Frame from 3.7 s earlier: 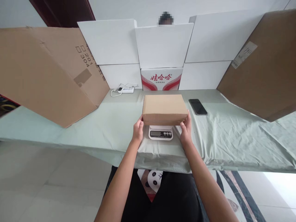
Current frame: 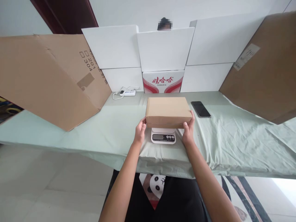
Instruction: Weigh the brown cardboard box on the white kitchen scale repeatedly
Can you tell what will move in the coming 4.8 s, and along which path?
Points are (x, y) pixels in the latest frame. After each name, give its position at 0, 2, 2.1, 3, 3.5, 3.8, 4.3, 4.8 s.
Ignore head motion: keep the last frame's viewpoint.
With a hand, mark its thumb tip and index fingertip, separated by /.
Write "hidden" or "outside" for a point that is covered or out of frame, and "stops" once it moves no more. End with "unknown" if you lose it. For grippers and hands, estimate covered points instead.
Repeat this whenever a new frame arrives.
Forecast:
small brown cardboard box: (168, 112) (165, 102) (164, 102) (169, 111) (168, 112) (167, 111) (164, 99) (164, 102)
left hand: (145, 123)/(149, 117) (147, 105)/(149, 105) (147, 105)/(149, 105) (148, 122)/(150, 114) (145, 122)/(148, 115) (144, 121)/(148, 114) (144, 103)/(148, 106) (146, 105)/(149, 107)
right hand: (183, 122)/(188, 110) (179, 104)/(183, 99) unknown

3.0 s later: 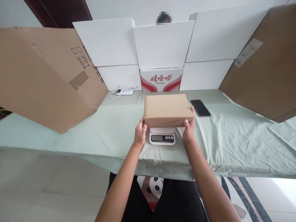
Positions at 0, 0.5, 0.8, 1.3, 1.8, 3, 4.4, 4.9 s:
small brown cardboard box: (168, 110) (167, 112) (165, 111) (162, 98) (162, 101) (163, 98) (160, 98) (160, 101)
left hand: (146, 122)/(148, 114) (143, 123)/(145, 115) (142, 122)/(146, 114) (142, 103)/(146, 105) (144, 104)/(147, 107) (144, 108)/(147, 104) (141, 102)/(144, 102) (143, 103)/(145, 106)
right hand: (184, 119)/(188, 106) (186, 121)/(189, 108) (185, 120)/(187, 107) (176, 103)/(179, 95) (175, 105)/(178, 98) (177, 107)/(182, 96) (176, 102)/(177, 92) (174, 104)/(176, 96)

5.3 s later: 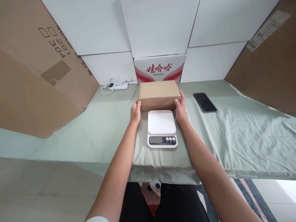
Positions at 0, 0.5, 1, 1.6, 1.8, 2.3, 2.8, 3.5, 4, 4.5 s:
small brown cardboard box: (159, 96) (159, 95) (159, 93) (167, 112) (167, 112) (163, 94) (162, 95) stops
left hand: (139, 99)/(142, 101) (138, 99)/(142, 99) (136, 107)/(140, 101) (140, 126)/(145, 117) (140, 126)/(145, 115) (136, 106)/(141, 102) (140, 101)/(143, 100) (142, 100)/(144, 101) (131, 100)/(129, 96) (134, 100)/(134, 97)
right hand: (175, 99)/(178, 91) (175, 99)/(178, 91) (176, 105)/(181, 90) (188, 124)/(191, 109) (189, 124)/(193, 109) (187, 104)/(188, 89) (178, 99)/(182, 86) (175, 100)/(180, 90) unknown

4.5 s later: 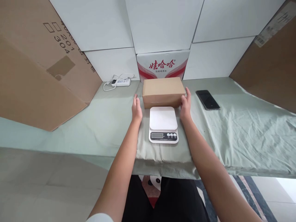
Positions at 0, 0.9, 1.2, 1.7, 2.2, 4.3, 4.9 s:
small brown cardboard box: (163, 93) (164, 92) (165, 88) (167, 106) (167, 106) (163, 92) (167, 97)
left hand: (136, 96)/(136, 93) (142, 97)/(147, 97) (143, 98)/(146, 92) (138, 121)/(143, 111) (138, 121)/(141, 110) (144, 96)/(147, 93) (143, 115)/(145, 103)
right hand: (182, 96)/(185, 87) (179, 96)/(180, 88) (181, 97)/(184, 84) (186, 116)/(192, 99) (191, 118)/(196, 101) (176, 96)/(182, 87) (184, 111)/(195, 93)

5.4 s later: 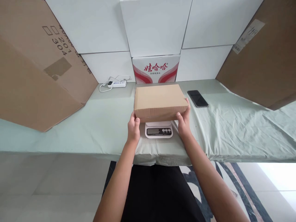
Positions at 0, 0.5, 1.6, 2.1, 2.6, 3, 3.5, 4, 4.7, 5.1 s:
small brown cardboard box: (160, 103) (160, 103) (157, 92) (157, 91) (157, 91) (158, 88) (163, 103) (163, 104) (159, 90) (158, 92)
left hand: (138, 117)/(140, 107) (136, 115)/(140, 108) (136, 94)/(140, 94) (138, 93)/(141, 94) (139, 95)/(142, 93) (137, 98)/(141, 90) (133, 119)/(139, 111) (132, 117)/(137, 107) (140, 96)/(142, 95) (140, 96)/(142, 97)
right hand: (176, 112)/(183, 97) (177, 113)/(184, 98) (172, 93)/(174, 84) (168, 95)/(172, 85) (167, 95)/(171, 86) (171, 95)/(175, 83) (178, 115)/(187, 99) (182, 114)/(188, 99) (171, 93)/(177, 82) (170, 95)/(174, 85)

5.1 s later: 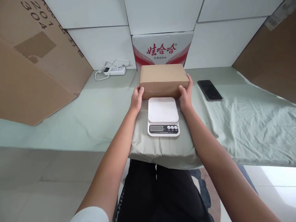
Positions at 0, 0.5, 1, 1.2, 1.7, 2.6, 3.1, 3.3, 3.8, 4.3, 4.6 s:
small brown cardboard box: (163, 81) (163, 82) (163, 82) (163, 82) (164, 75) (169, 96) (169, 96) (168, 93) (161, 78) (162, 82) (162, 82)
left hand: (142, 86)/(144, 87) (135, 85)/(136, 82) (131, 84)/(136, 81) (134, 84)/(143, 82) (136, 88)/(144, 83) (126, 113)/(132, 97) (125, 112)/(133, 96) (129, 110)/(142, 97) (134, 83)/(141, 83) (121, 81)/(130, 79) (122, 81)/(132, 79)

